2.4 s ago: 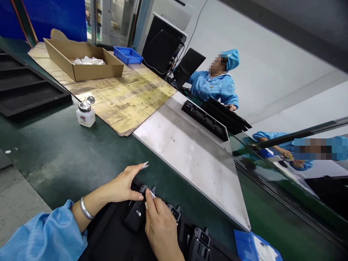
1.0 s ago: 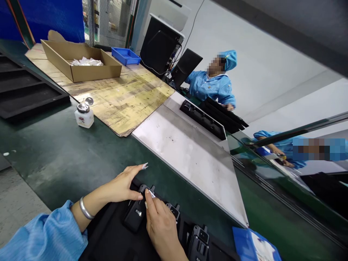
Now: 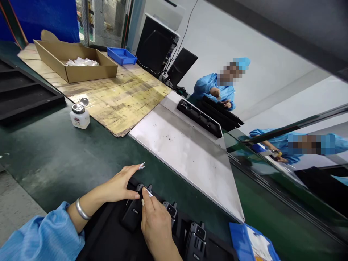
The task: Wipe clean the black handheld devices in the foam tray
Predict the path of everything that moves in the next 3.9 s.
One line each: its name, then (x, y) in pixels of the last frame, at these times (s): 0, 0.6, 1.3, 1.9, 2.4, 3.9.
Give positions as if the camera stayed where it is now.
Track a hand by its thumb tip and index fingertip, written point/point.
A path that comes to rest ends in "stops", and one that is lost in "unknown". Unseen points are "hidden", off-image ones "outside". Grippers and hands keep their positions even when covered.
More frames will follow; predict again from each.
small white wipe: (149, 193) (149, 193) (149, 193) (149, 194) (149, 194) (166, 215)
right hand: (147, 202)/(143, 189) (147, 203)/(143, 189) (147, 203)/(142, 189) (147, 204)/(143, 189) (147, 204)/(143, 188) (172, 216)/(167, 219)

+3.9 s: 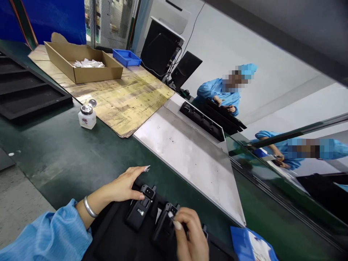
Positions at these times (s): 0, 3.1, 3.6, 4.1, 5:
right hand: (176, 215)/(172, 219) outside outside outside outside/(199, 253)

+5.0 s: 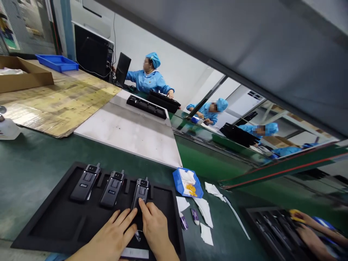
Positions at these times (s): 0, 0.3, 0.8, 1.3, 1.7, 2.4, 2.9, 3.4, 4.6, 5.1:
crumpled wad of clear film: (138, 236) (138, 236) (138, 236) (138, 236) (138, 236) (138, 236) (136, 224) (117, 230) (107, 228) (106, 228)
left hand: outside/(137, 228) outside/(138, 227) outside/(138, 228) outside/(138, 227) (123, 260)/(138, 227) outside/(138, 227) (127, 248)/(136, 221) (113, 229)/(120, 234) (93, 234)/(105, 223) (93, 231)/(103, 224)
right hand: (146, 210)/(139, 199) (146, 210)/(139, 198) (144, 210)/(139, 198) (144, 209)/(139, 198) (144, 210)/(139, 199) (143, 199)/(138, 198) (156, 221)/(154, 225) (127, 221)/(124, 222) (112, 204)/(108, 193) (113, 203)/(108, 195)

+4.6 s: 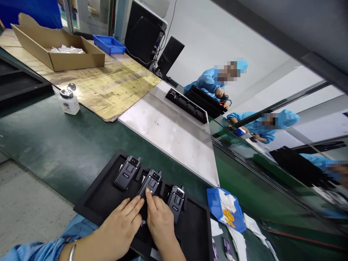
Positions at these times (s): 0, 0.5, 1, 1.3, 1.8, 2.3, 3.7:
crumpled wad of clear film: (143, 223) (143, 223) (143, 222) (145, 218) (126, 214) (121, 202) (121, 200)
small clear film strip: hidden hidden hidden (162, 220) (135, 202) hidden hidden
left hand: (130, 223)/(140, 217) (131, 220)/(139, 217) (132, 221)/(139, 218) (136, 219)/(142, 216) (122, 213)/(128, 215) (112, 204)/(119, 201) (115, 205)/(120, 198)
right hand: (151, 202)/(147, 189) (152, 202)/(148, 191) (151, 190)/(146, 190) (167, 217)/(165, 222) (140, 206)/(135, 203) (130, 189)/(123, 176) (139, 204)/(138, 209)

